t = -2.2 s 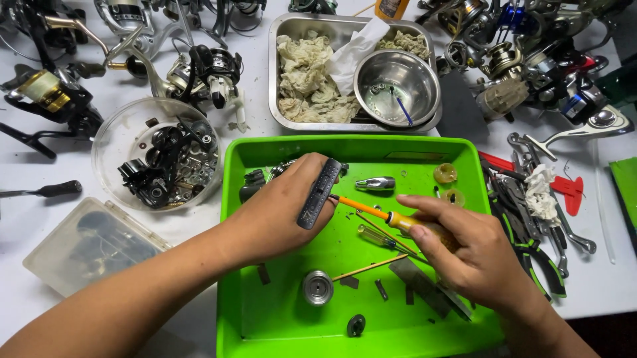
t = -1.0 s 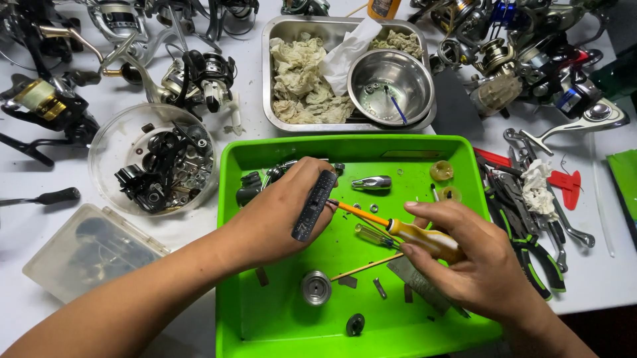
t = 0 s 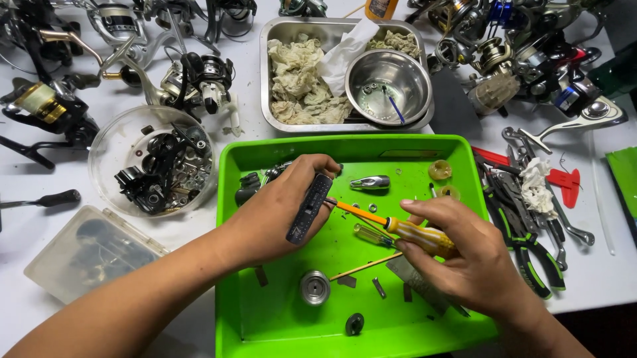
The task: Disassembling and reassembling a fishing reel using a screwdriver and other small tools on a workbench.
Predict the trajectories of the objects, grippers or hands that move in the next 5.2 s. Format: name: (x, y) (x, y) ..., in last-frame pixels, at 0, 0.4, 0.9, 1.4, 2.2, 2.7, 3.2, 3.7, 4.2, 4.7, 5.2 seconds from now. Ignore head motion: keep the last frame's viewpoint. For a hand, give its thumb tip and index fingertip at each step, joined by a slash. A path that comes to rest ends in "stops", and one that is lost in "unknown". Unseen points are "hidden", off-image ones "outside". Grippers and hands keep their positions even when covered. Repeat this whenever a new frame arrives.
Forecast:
dark fishing reel body: (310, 202) (311, 201) (312, 201) (308, 201) (310, 204) (311, 201) (312, 198) (311, 194) (307, 187) (283, 156) (286, 166)
orange screwdriver with yellow handle: (391, 225) (389, 225) (387, 224) (385, 222) (387, 221) (387, 222) (388, 221) (414, 208) (361, 185) (375, 198) (420, 172)
small dark screw: hidden hidden hidden hidden hidden hidden hidden hidden (317, 195) (341, 217) (336, 230)
left hand: (329, 205)/(335, 171) (328, 202)/(331, 160) (330, 199)/(334, 163) (329, 198)/(331, 162) (332, 199)/(337, 169) (332, 198)/(336, 168) (330, 198)/(335, 166) (326, 207)/(332, 157) (323, 202)/(320, 133) (307, 173)/(301, 115) (308, 184)/(324, 132)
right hand: (401, 247)/(406, 208) (399, 246)/(405, 208) (402, 243)/(394, 208) (397, 243)/(392, 215) (391, 242)/(391, 210) (400, 237)/(387, 208) (393, 236)/(391, 209) (370, 215)/(377, 216) (324, 191)/(333, 192) (348, 209)/(346, 207) (413, 192)/(399, 149)

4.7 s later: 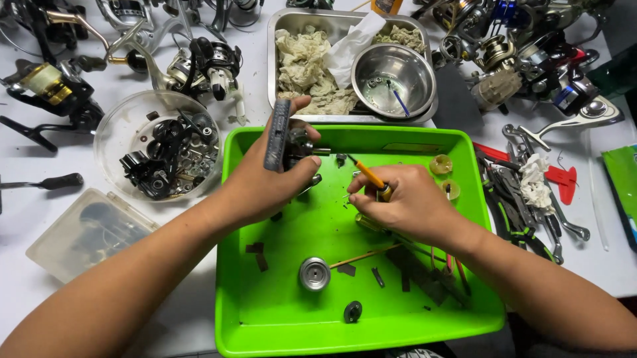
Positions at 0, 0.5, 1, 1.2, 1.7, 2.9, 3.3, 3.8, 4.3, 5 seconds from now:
dark fishing reel body: (292, 142) (295, 151) (294, 158) (294, 162) (303, 175) (311, 200) (311, 204) (311, 206) (309, 195) (311, 191)
orange screwdriver with yellow handle: (380, 187) (427, 159) (406, 191) (403, 195) (386, 200) (388, 211) (386, 213) (385, 217) (382, 201) (384, 192)
small dark screw: (347, 203) (341, 218) stops
left hand: (315, 159)/(310, 102) (317, 169)/(334, 118) (327, 166)/(336, 129) (327, 167)/(338, 139) (331, 176)/(342, 152) (323, 194)/(337, 170) (324, 197)/(334, 174) (326, 198)/(336, 176) (321, 192)/(330, 167) (322, 187)/(330, 165)
right hand: (353, 197)/(352, 196) (420, 179)/(407, 137) (417, 213)/(407, 174) (413, 215)/(400, 182) (397, 219)/(384, 186) (396, 223)/(373, 201) (388, 224)/(369, 205) (388, 225)/(376, 197) (381, 209)/(379, 189) (381, 204)/(388, 183)

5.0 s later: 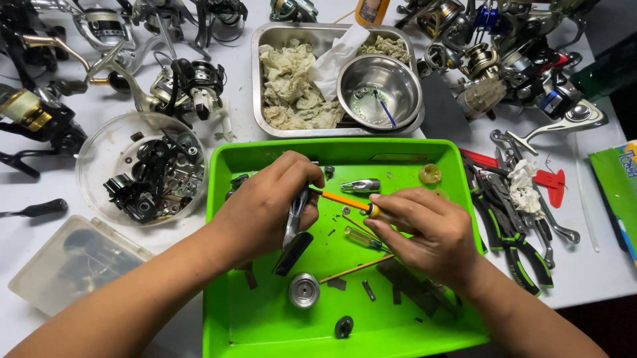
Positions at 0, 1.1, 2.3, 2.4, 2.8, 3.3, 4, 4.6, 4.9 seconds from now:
left hand: (309, 206)/(316, 184) (311, 206)/(320, 184) (314, 210)/(321, 188) (315, 209)/(322, 188) (312, 208)/(320, 189) (312, 205)/(319, 188) (313, 205)/(318, 192) (317, 210)/(324, 199) (317, 206)/(322, 196)
right hand: (369, 222)/(375, 200) (383, 226)/(370, 209) (384, 223)/(382, 207) (379, 224)/(381, 208) (379, 227)/(381, 206) (386, 241)/(380, 199) (382, 235)/(382, 204) (393, 233)/(385, 207) (395, 236)/(387, 199)

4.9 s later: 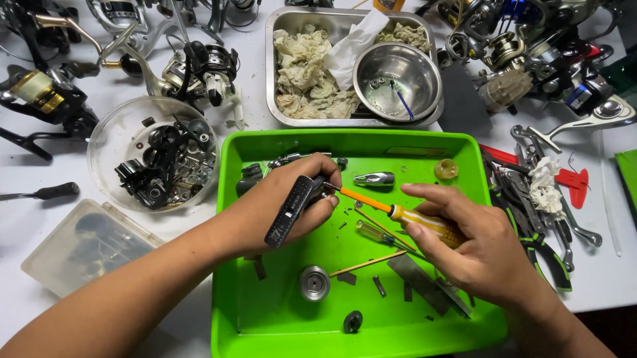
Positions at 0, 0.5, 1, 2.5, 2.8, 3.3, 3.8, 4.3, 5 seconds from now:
right hand: (412, 232)/(405, 193) (402, 236)/(403, 191) (412, 230)/(397, 187) (406, 244)/(407, 189) (407, 242)/(407, 192) (414, 230)/(402, 189) (406, 237)/(401, 195) (412, 236)/(404, 190) (405, 226)/(394, 197)

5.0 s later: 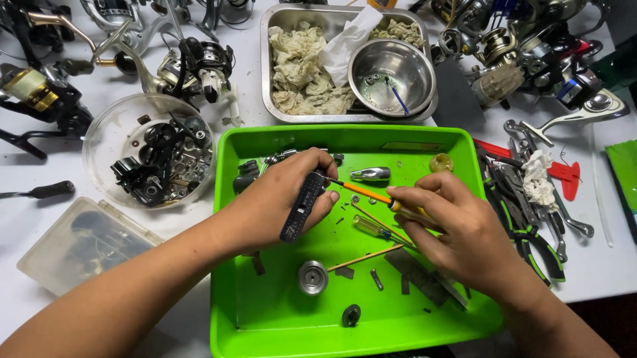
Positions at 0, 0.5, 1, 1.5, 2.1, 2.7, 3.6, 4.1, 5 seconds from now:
dark fishing reel body: (308, 198) (316, 193) (320, 190) (288, 157) (294, 160) (334, 162) (312, 145) (308, 149) (315, 154)
orange screwdriver with yellow handle: (393, 204) (405, 171) (368, 162) (375, 197) (373, 166) (403, 150) (429, 155) (385, 213) (382, 215)
small dark screw: hidden hidden (328, 173) (345, 209) (343, 216) (342, 222) stops
left hand: (334, 194)/(333, 178) (336, 199)/(343, 146) (321, 205)/(330, 128) (315, 167)/(312, 101) (316, 172)/(272, 86) (312, 187)/(328, 104) (328, 167)/(333, 119) (326, 173)/(327, 119) (329, 173)/(335, 132)
right hand: (403, 219)/(391, 190) (363, 184)/(363, 180) (332, 176)/(337, 179) (357, 213)/(350, 212) (335, 175)/(320, 158) (357, 177)/(353, 154) (412, 175)/(410, 136) (384, 237)/(370, 184) (380, 234)/(360, 185)

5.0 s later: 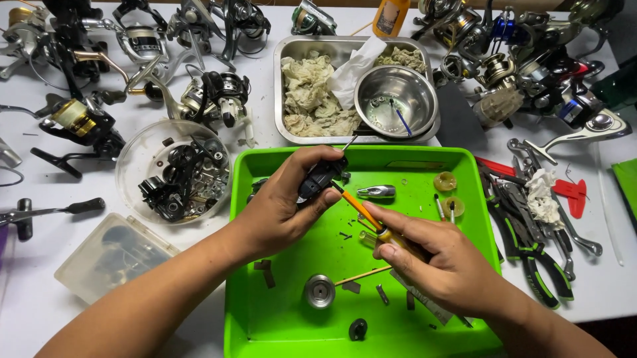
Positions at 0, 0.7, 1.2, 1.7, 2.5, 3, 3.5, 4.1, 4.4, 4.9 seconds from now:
dark fishing reel body: (320, 177) (333, 184) (330, 178) (331, 180) (335, 184) (336, 186) (337, 186) (338, 186) (335, 185) (315, 163)
orange screwdriver with yellow handle: (383, 233) (392, 227) (388, 226) (390, 228) (390, 230) (388, 231) (388, 231) (389, 234) (387, 232) (407, 223)
left hand: (333, 194)/(339, 157) (345, 205)/(347, 156) (337, 198)/(337, 167) (337, 198)/(333, 148) (339, 199)/(340, 153) (337, 202)/(339, 161) (336, 200)/(339, 161) (338, 202)/(340, 162) (337, 200)/(337, 161) (321, 186)/(320, 133)
right hand: (381, 250)/(363, 204) (393, 233)/(374, 213) (392, 231)/(368, 211) (390, 233)/(371, 217) (390, 233)/(362, 219) (388, 239)/(375, 216) (386, 238)/(373, 215) (387, 240)/(375, 217) (386, 239)/(373, 214) (402, 234)/(382, 221)

